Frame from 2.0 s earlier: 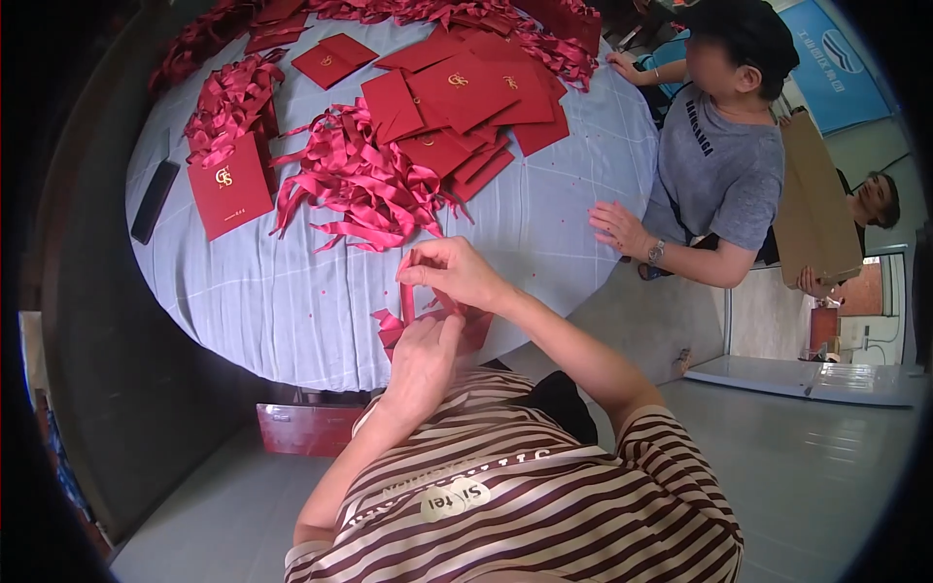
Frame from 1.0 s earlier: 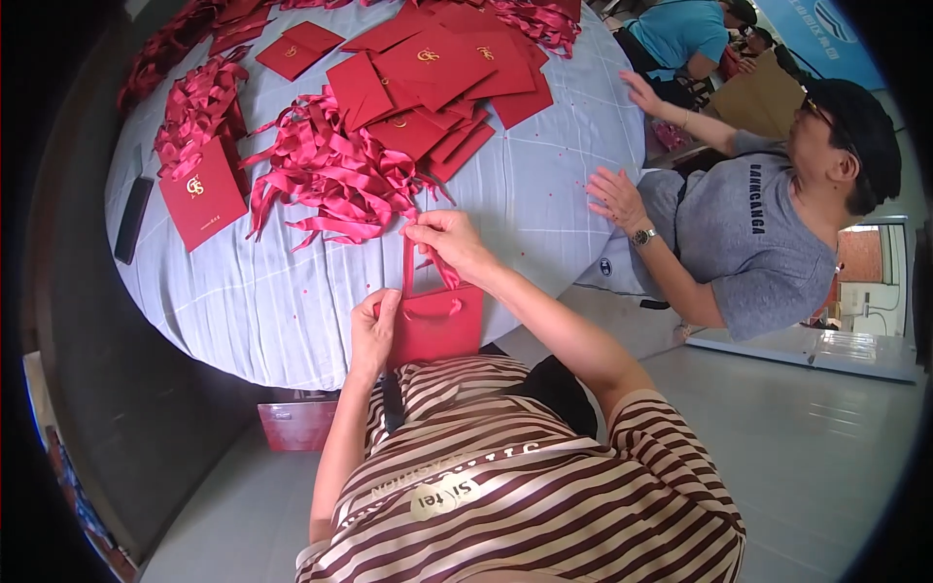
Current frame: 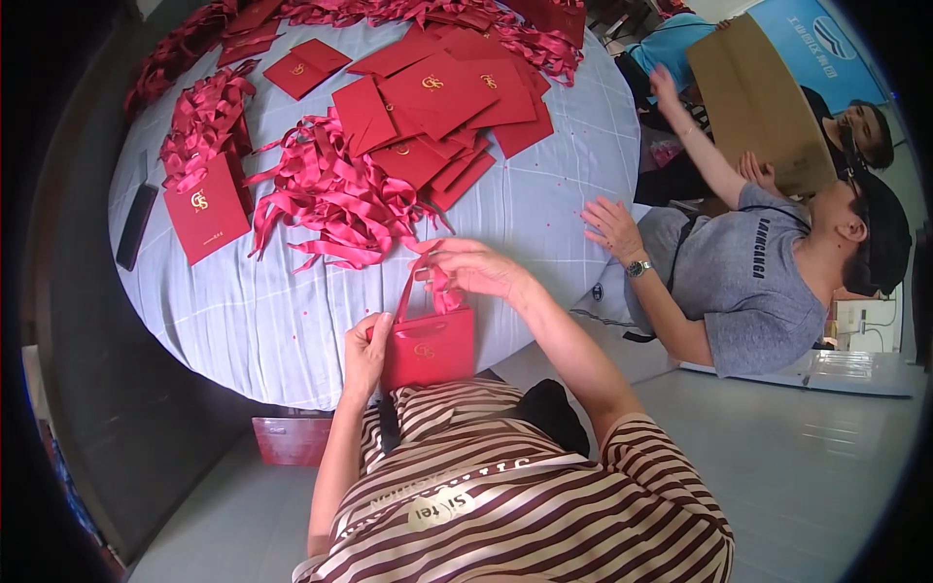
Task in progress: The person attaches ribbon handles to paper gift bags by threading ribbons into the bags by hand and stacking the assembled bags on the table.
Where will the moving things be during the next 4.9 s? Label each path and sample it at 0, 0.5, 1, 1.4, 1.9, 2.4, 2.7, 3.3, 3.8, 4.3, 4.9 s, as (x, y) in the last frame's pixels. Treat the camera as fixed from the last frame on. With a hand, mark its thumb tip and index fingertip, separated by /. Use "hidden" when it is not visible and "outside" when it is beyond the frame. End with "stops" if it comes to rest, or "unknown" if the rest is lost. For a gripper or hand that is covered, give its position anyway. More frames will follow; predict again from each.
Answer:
red gift bag with ribbon handles: (429, 348) (430, 351) (203, 236) (180, 240) (198, 223) stops
red paper gift bag with gold logo: (363, 115) (363, 115) (363, 115) (363, 115) (361, 111) (353, 244) (378, 309) (392, 363) (387, 371) (393, 372) (363, 341)
left hand: (386, 313)/(395, 335) (403, 327)/(406, 331) (145, 214)/(137, 197) (214, 244)/(166, 244) (234, 231)/(207, 204) (274, 259)/(290, 247) (344, 294)/(326, 253) (350, 346)/(352, 322) (349, 362)/(354, 346) (360, 371)/(355, 356) (343, 348)/(340, 342)
right hand: (438, 255)/(419, 252) (427, 239)/(417, 240) (452, 248)/(443, 245) (458, 245)/(448, 242) (364, 135)/(390, 129) (395, 266)/(399, 257) (425, 321)/(419, 299) (416, 329)/(406, 307) (404, 353)/(392, 334) (399, 356)/(397, 338) (401, 327)/(389, 309)

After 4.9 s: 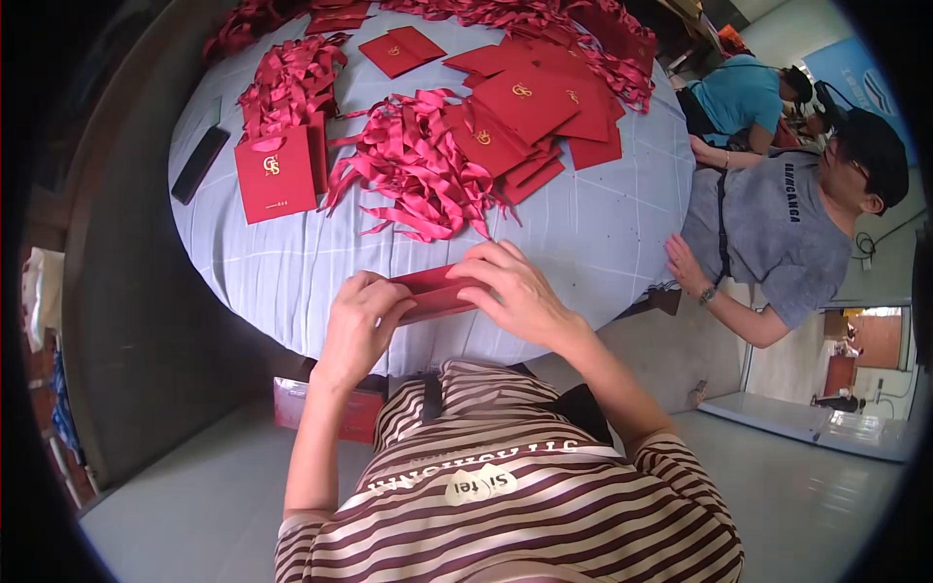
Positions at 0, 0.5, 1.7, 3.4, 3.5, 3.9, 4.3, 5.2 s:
red paper gift bag with gold logo: (434, 294) (442, 288) (426, 290) (446, 317) (446, 318) (450, 318) (449, 319) (453, 309)
left hand: (403, 306)/(403, 299) (407, 307)/(411, 296) (385, 308)/(393, 291) (408, 321)/(424, 291) (408, 321)/(424, 291) (412, 317)/(425, 292) (411, 316)/(425, 293) (425, 317)/(432, 297)
right hand: (465, 295)/(457, 276) (467, 176)/(483, 176) (530, 228)/(538, 224) (429, 316)/(440, 309) (429, 317)/(440, 309) (439, 314)/(446, 307) (433, 319)/(440, 313) (438, 321)/(447, 317)

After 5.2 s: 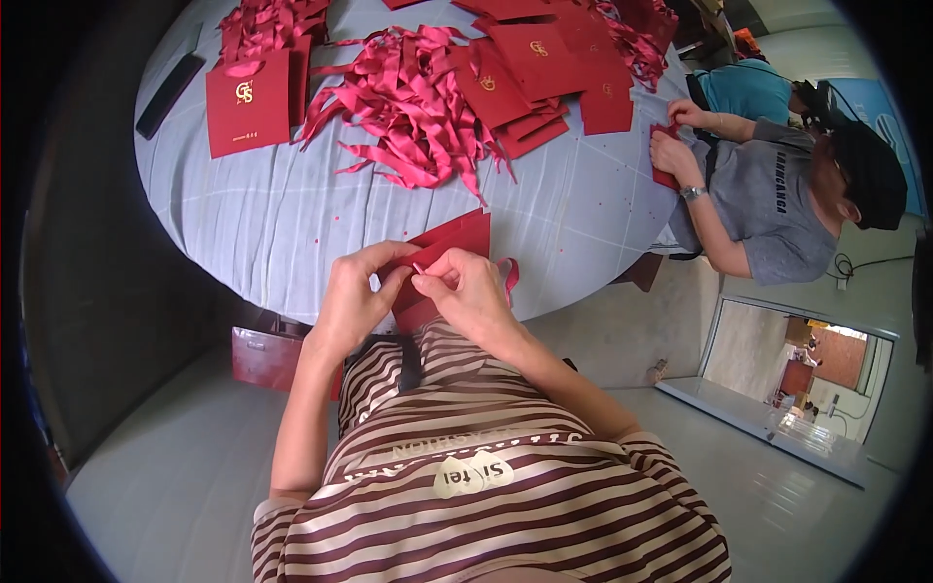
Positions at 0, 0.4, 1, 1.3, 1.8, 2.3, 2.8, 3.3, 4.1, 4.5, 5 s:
red paper gift bag with gold logo: (437, 265) (452, 260) (461, 265) (464, 264) (467, 265) (469, 260) (443, 268) (410, 260) (437, 227) (442, 254) (444, 248)
pink satin ribbon: (507, 273) (506, 277) (512, 281) (514, 282) (517, 282) (522, 281) (452, 288) (444, 285) (431, 280) (438, 266) (406, 235)
left hand: (404, 273)/(414, 250) (407, 283)/(421, 265) (409, 293)/(421, 273) (409, 291)/(421, 274) (409, 294)/(423, 279) (410, 286)/(423, 273) (421, 282)/(437, 275) (392, 276)/(406, 272) (391, 263)/(400, 255) (395, 270)/(422, 248) (397, 264)/(418, 248)
right hand: (417, 277)/(428, 274) (419, 286)/(427, 288) (424, 297)/(437, 298) (426, 297)/(440, 294) (432, 301)/(441, 299) (437, 294)/(448, 290) (455, 259)/(463, 254) (428, 270)/(427, 268) (413, 240)/(411, 239) (400, 187)/(405, 187) (376, 146)/(383, 148)

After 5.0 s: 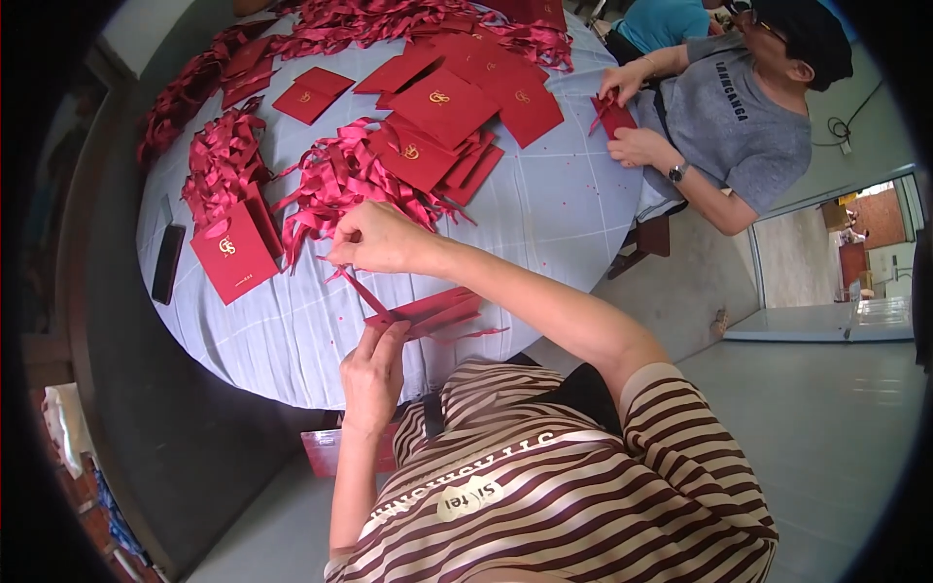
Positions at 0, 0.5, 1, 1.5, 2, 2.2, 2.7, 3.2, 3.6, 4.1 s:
red paper gift bag with gold logo: (426, 315) (409, 299) (420, 306) (418, 310) (422, 310) (421, 311) (425, 314) (420, 321) (429, 349) (440, 369)
pink satin ribbon: (391, 316) (387, 315) (407, 312) (427, 286) (423, 276) (423, 281) (414, 293) (414, 327) (417, 381) (453, 393)
left hand: (394, 341)/(403, 324) (391, 323)/(390, 313) (383, 320)/(375, 313) (374, 320)/(368, 314) (378, 319)/(370, 311) (377, 321)/(368, 312) (385, 299)/(379, 293) (393, 307)/(394, 296) (400, 326)/(409, 313) (416, 346)/(426, 333)
right hand: (336, 259)/(343, 256) (425, 315)/(432, 331) (442, 288)/(432, 298) (461, 264)/(465, 265) (454, 225)/(455, 225) (454, 229)/(449, 224) (444, 286)/(423, 266) (479, 320)/(427, 312) (480, 349)/(458, 349) (470, 345)/(458, 350)

